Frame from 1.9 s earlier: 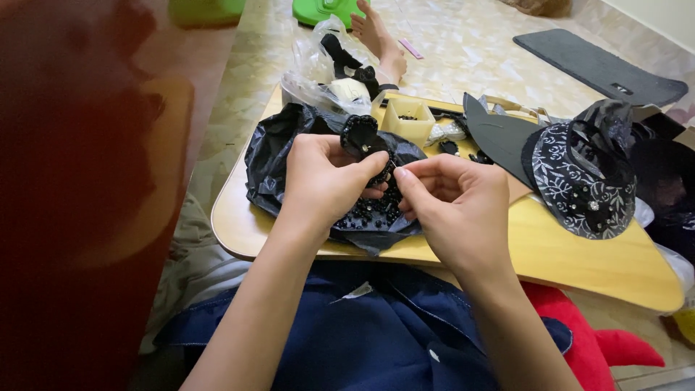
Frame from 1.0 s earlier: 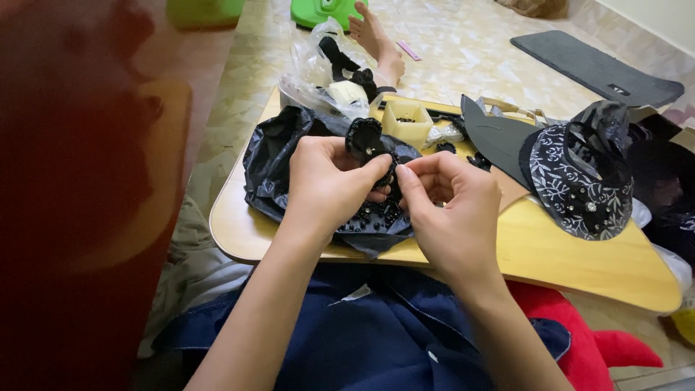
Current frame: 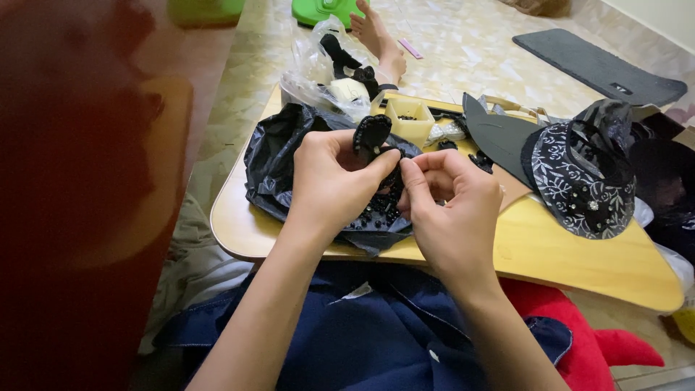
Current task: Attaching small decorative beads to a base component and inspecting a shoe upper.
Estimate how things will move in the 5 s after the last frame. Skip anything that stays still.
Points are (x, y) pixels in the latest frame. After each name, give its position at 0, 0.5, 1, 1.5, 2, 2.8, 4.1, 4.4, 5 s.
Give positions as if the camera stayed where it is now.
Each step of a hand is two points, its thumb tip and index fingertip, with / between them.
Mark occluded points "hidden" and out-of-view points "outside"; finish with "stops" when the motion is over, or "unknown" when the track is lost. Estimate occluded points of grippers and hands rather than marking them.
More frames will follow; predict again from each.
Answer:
black beaded fabric flower: (375, 143) (379, 139) (381, 139) (391, 156) (384, 166) (384, 178) (403, 210) (393, 207) (422, 171)
left hand: (389, 158)/(383, 164) (393, 153)/(393, 147) (396, 153)/(396, 148) (402, 165)/(409, 147) (398, 186)/(397, 179) (400, 188)/(401, 181) (428, 231)/(420, 212) (415, 234)/(399, 217) (358, 151)/(367, 130)
right hand: (403, 168)/(404, 175) (408, 165)/(407, 173) (411, 163)/(408, 171) (419, 158)/(421, 155) (526, 116)/(506, 133) (478, 116)/(465, 131) (479, 138)/(466, 141) (436, 155)/(426, 161) (428, 154)/(432, 167)

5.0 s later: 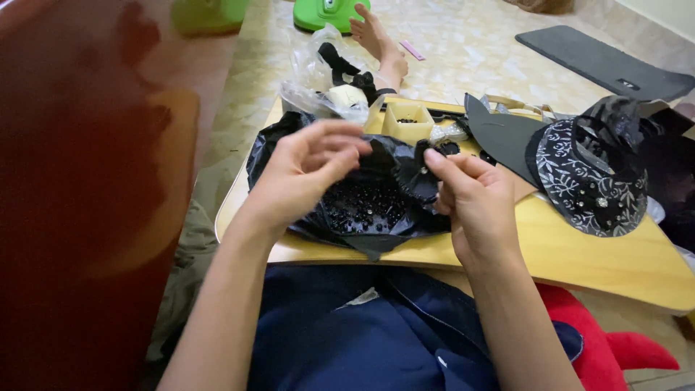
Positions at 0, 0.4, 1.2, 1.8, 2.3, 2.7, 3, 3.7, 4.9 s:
black beaded fabric flower: (421, 172) (409, 173) (357, 169) (357, 164) (356, 166) (369, 172) (384, 169) (374, 141) (371, 141)
left hand: (356, 156)/(364, 134) (416, 204)/(417, 161) (372, 158)/(371, 162) (361, 151)/(367, 154) (362, 154)/(368, 156) (380, 166)/(384, 163) (383, 197)/(397, 176) (380, 166)/(387, 146) (376, 167)/(384, 143)
right hand: (426, 154)/(431, 167) (414, 154)/(417, 169) (417, 162)/(416, 153) (401, 174)/(403, 169) (399, 177)/(399, 173) (395, 175)/(404, 163) (399, 179)/(410, 156) (443, 141)/(443, 113) (482, 141)/(465, 147)

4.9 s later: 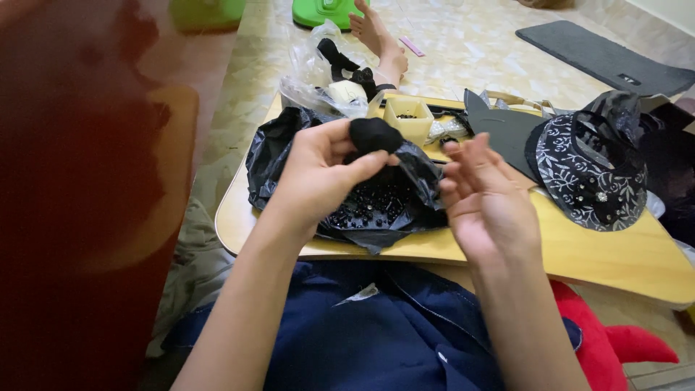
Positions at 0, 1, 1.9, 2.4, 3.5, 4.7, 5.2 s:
black beaded fabric flower: (375, 138) (365, 163) (365, 161) (364, 161) (395, 169) (381, 137) (382, 137)
sewing needle with thread: hidden hidden (397, 164) (397, 164) (410, 160) (410, 177) (410, 178)
left hand: (379, 163)/(387, 139) (373, 149)/(379, 157) (375, 147)/(380, 162) (376, 145)/(382, 159) (399, 192)/(404, 190) (389, 156)/(397, 140) (389, 156)/(397, 140)
right hand: (486, 139)/(469, 145) (422, 172)/(413, 151) (410, 182)/(405, 176) (407, 183)/(406, 176) (415, 175)/(412, 164) (418, 163)/(414, 143) (417, 164)/(416, 142)

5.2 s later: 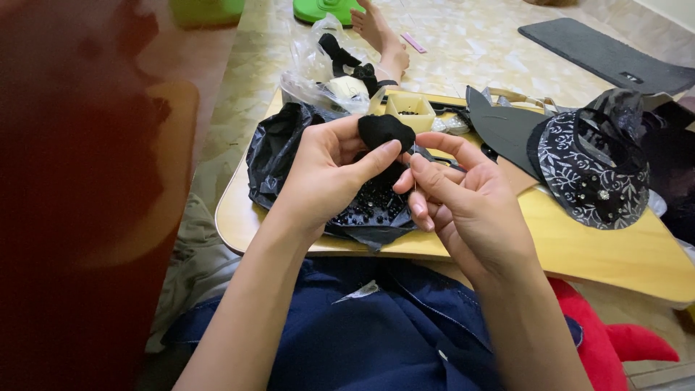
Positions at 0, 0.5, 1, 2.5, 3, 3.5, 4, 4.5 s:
black beaded fabric flower: (386, 135) (386, 135) (386, 135) (383, 163) (382, 167) (378, 186) hidden hidden
left hand: (393, 154)/(400, 138) (393, 154)/(400, 139) (393, 153)/(399, 141) (382, 148)/(389, 151) (379, 147)/(386, 151) (381, 164)/(376, 167) (363, 196)/(389, 193) (374, 190)/(375, 198)
right hand: (421, 163)/(419, 140) (420, 163)/(419, 139) (419, 163)/(419, 138) (494, 141)/(484, 140) (510, 141)/(505, 139) (498, 139)/(495, 144) (452, 142)/(452, 143) (463, 161)/(466, 157)

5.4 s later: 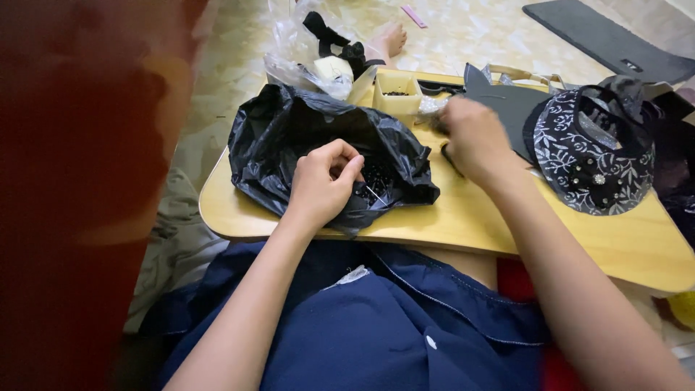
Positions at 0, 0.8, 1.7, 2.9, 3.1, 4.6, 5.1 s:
small thread snips: hidden (376, 182) (443, 144) (424, 159) stops
left hand: (357, 162)/(361, 167) (358, 163)/(363, 169) (357, 161)/(362, 167) (394, 146)/(390, 152) (386, 132)/(379, 139) (342, 175)/(337, 161) (305, 125)/(301, 128)
right hand: (452, 128)/(448, 120) (386, 178)/(392, 207) (445, 148)/(453, 152) (393, 167)/(392, 161) (403, 146)/(407, 148) (483, 144)/(480, 140) (492, 141)/(487, 138)

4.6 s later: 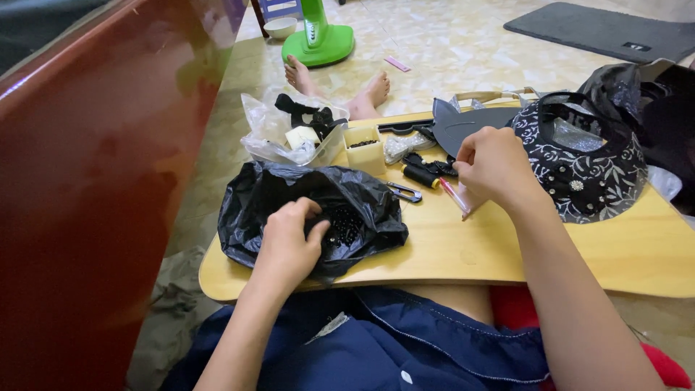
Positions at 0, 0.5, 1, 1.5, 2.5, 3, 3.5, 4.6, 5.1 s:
black beaded fabric flower: hidden (294, 213) (292, 219) (293, 219) (344, 205) (353, 220) (366, 204) (370, 195) (364, 205)
left hand: (324, 225)/(320, 213) (284, 189)/(286, 190) (272, 192)/(290, 197) (279, 195)/(292, 197) (354, 211)/(327, 182) (345, 195)/(344, 201) (248, 216)/(261, 186) (360, 212)/(366, 212) (351, 198)/(355, 201)
right hand: (462, 166)/(460, 163) (470, 162)/(466, 159) (477, 165)/(472, 162) (473, 168)/(469, 166) (376, 151)/(368, 168) (367, 204)/(369, 204) (382, 187)/(383, 188) (372, 178)/(374, 184) (359, 182)/(367, 203)

